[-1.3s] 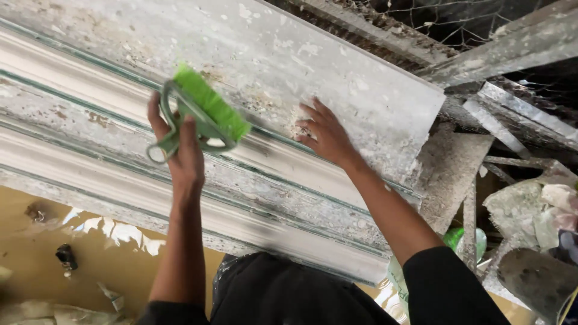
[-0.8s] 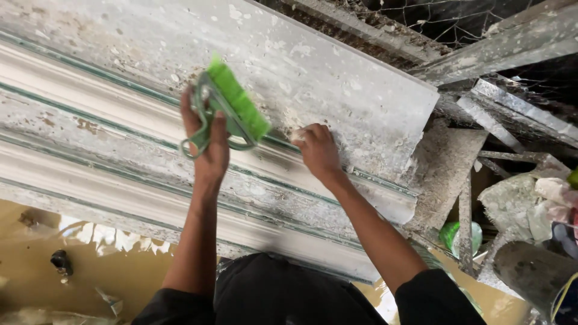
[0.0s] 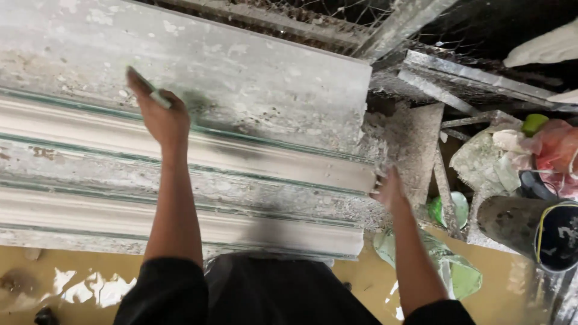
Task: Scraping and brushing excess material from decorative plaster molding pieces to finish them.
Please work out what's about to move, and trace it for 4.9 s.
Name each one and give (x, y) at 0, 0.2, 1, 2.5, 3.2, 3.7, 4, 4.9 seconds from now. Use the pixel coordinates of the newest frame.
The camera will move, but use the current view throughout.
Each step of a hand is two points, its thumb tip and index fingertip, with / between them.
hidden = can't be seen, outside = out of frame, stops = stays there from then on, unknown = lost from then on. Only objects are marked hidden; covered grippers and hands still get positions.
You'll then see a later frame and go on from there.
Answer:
green hand brush: (163, 98) (322, 117) (361, 104) (286, 108) (256, 180) (180, 112) (371, 177) (278, 198)
left hand: (198, 98)/(180, 88) (320, 132)/(316, 114) (346, 113)/(348, 73) (304, 114)/(296, 102) (258, 193)/(240, 179) (205, 121)/(174, 112) (369, 164)/(352, 143) (273, 202)/(260, 173)
right hand: (394, 165)/(380, 164) (376, 151)/(374, 149) (369, 119)/(359, 125) (398, 168)/(385, 166) (369, 185)/(357, 184) (377, 182)/(372, 180) (382, 165)/(377, 163) (394, 181)/(384, 180)

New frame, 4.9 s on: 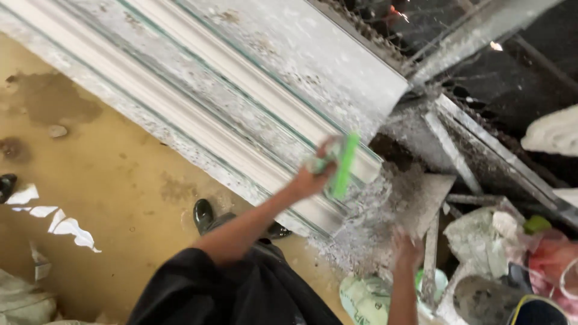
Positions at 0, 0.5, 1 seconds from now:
green hand brush: (338, 165) (203, 199) outside
left hand: (332, 166)/(336, 139) (180, 190)/(183, 172) outside
right hand: (409, 231)/(399, 228) (254, 174)/(243, 170) (13, 172)/(21, 170)

